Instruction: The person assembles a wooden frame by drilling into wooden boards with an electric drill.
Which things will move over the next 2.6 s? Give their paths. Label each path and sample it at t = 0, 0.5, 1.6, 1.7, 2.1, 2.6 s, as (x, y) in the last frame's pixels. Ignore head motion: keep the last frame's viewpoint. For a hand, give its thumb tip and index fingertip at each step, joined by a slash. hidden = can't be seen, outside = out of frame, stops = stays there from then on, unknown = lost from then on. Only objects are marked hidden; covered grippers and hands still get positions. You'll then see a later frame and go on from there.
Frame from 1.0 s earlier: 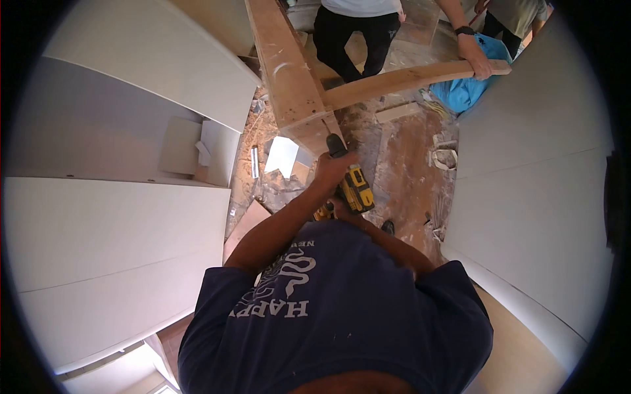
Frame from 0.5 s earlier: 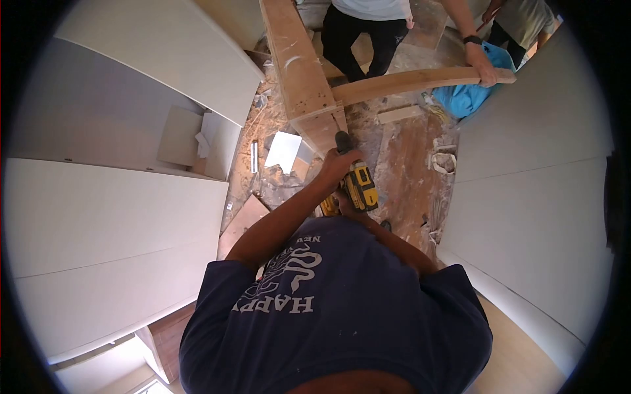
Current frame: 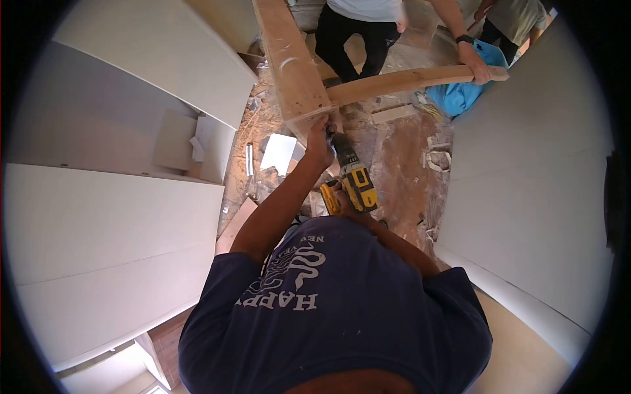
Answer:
left hand: (324, 114)/(331, 116) (324, 115)/(329, 118) (317, 92)/(332, 103) (308, 127)/(317, 133) (324, 139)/(330, 151) (337, 142)/(339, 149)

